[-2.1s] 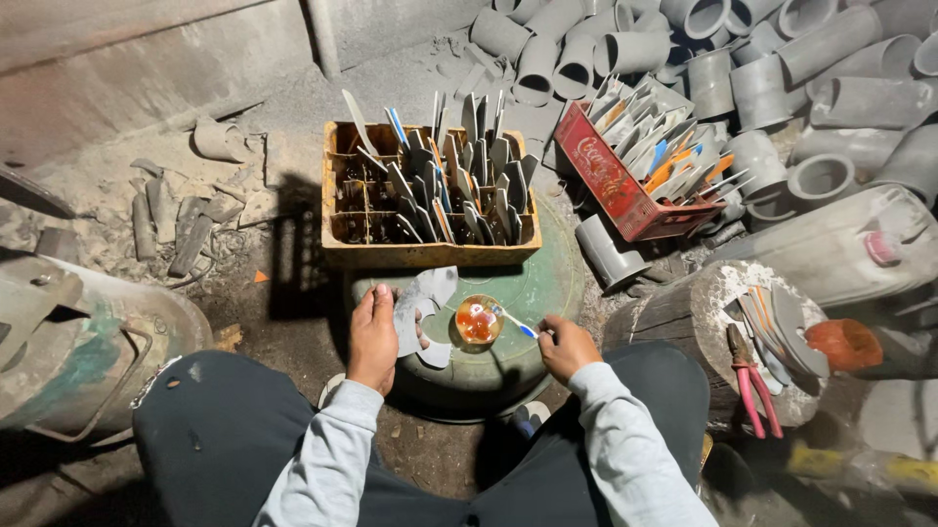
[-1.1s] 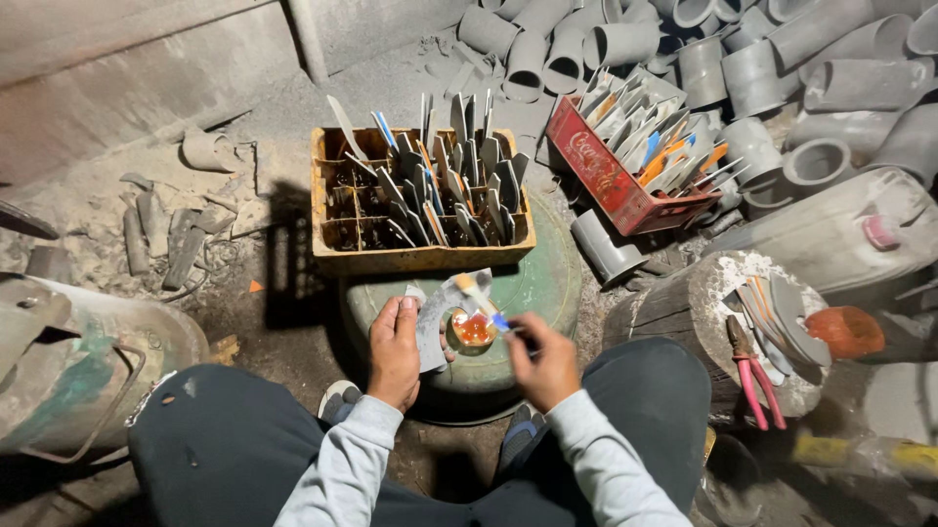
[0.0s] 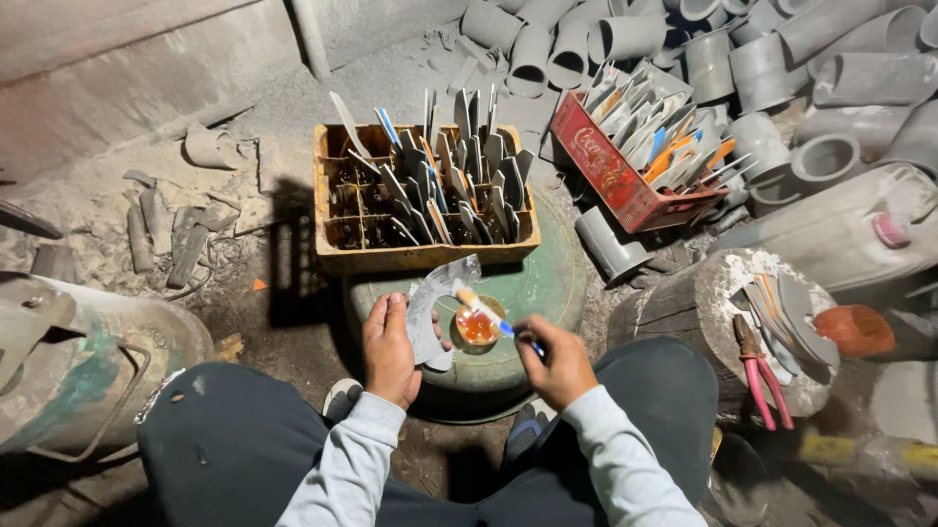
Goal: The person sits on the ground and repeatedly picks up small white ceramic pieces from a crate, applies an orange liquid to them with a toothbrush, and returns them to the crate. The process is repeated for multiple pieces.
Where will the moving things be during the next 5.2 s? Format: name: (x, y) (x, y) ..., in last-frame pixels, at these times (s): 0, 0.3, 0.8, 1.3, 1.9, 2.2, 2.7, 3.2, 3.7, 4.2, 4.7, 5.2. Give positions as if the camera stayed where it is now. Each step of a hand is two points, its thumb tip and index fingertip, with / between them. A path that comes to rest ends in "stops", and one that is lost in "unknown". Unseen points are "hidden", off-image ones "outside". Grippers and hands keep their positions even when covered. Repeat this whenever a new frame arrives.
blue and white toothbrush: (498, 322) (517, 298) (507, 330) (471, 326) (459, 330) (530, 286) (521, 293) (496, 320) (565, 360) (530, 297) (507, 320) (522, 344)
curved flat grey piece: (427, 297) (438, 303) (440, 303) (426, 298) (431, 302) (435, 298) (430, 296) (442, 294) (554, 412) (447, 315) stops
left hand: (396, 295)/(414, 298) (407, 300)/(425, 303) (409, 298)/(429, 303) (396, 297)/(415, 302) (404, 301)/(424, 305) (401, 300)/(420, 303) (393, 297)/(407, 296) (413, 312)/(421, 296) (451, 397)/(534, 354) (402, 363)/(426, 320) (403, 354)/(422, 317) (408, 352)/(423, 315)
right hand: (524, 342)/(522, 330) (534, 317)/(533, 306) (521, 327)/(521, 316) (496, 349)/(496, 331) (492, 351)/(487, 330) (542, 309)/(546, 300) (536, 314)/(538, 307) (475, 353)/(476, 372) (574, 391)/(593, 405) (551, 311)/(554, 296) (526, 336)/(521, 317) (549, 363)/(544, 336)

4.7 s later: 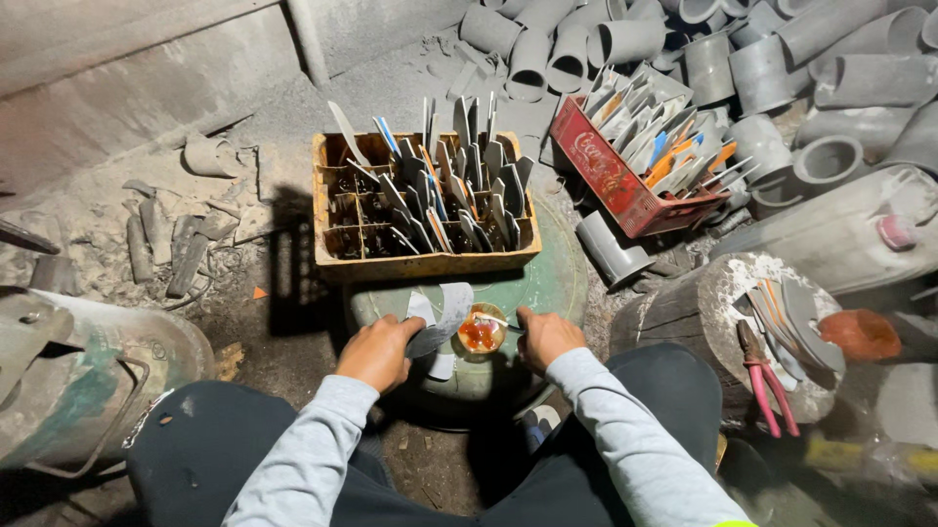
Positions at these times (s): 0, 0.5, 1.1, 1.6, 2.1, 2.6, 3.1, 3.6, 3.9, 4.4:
blue and white toothbrush: (507, 325) (523, 349) (522, 350) (538, 322) (574, 304) (535, 341) (579, 320) (552, 330) (540, 318) (587, 282)
curved flat grey piece: (444, 322) (446, 321) (461, 326) (474, 335) (487, 346) (489, 353) (490, 344) (481, 338) (472, 332) (485, 354)
left hand: (402, 363)/(421, 325) (407, 361)/(422, 323) (424, 369)/(438, 331) (429, 377)/(449, 338) (431, 381)/(461, 342) (427, 385)/(465, 344) (429, 377)/(460, 341) (433, 376)/(456, 338) (432, 374)/(449, 333) (447, 399)/(470, 349)
right hand: (526, 341)/(522, 321) (550, 369)/(545, 341) (554, 371)/(551, 350) (563, 347)/(554, 325) (597, 332)/(591, 311) (580, 351)/(568, 327) (598, 340)/(592, 320) (582, 355)/(571, 331) (571, 351)/(565, 325) (610, 308)/(599, 294)

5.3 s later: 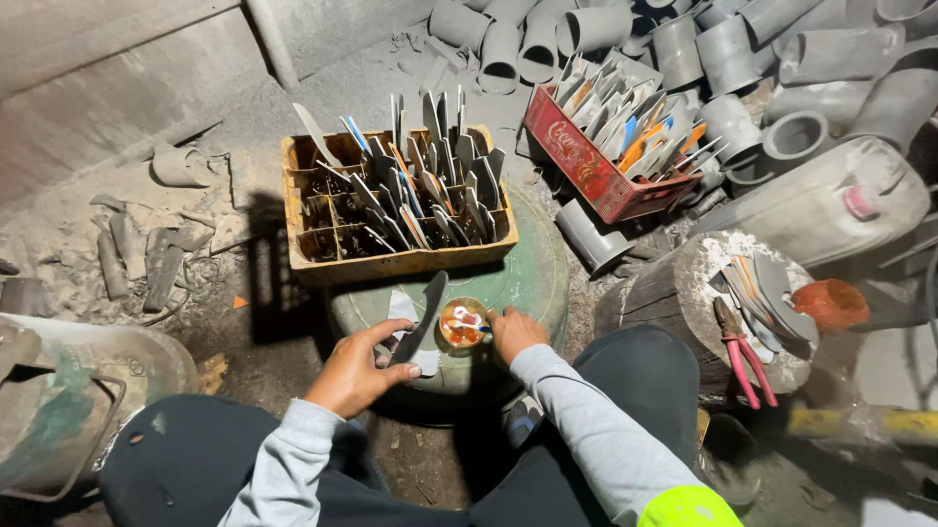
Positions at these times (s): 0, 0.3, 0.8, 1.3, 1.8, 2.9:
blue and white toothbrush: (481, 328) (500, 316) (503, 347) (479, 312) (476, 311) (515, 298)
curved flat grey piece: (425, 321) (415, 308) (408, 309) (432, 322) (437, 327) (421, 311)
left hand: (413, 374)/(405, 328) (418, 356)/(412, 319) (417, 348)/(423, 326) (426, 353)/(450, 341) (435, 363)/(460, 350) (421, 356)/(447, 332)
right hand: (499, 326)/(489, 319) (518, 333)/(524, 325) (533, 365)/(532, 349) (500, 331)/(498, 320) (503, 325)/(501, 316) (527, 320)/(526, 312)

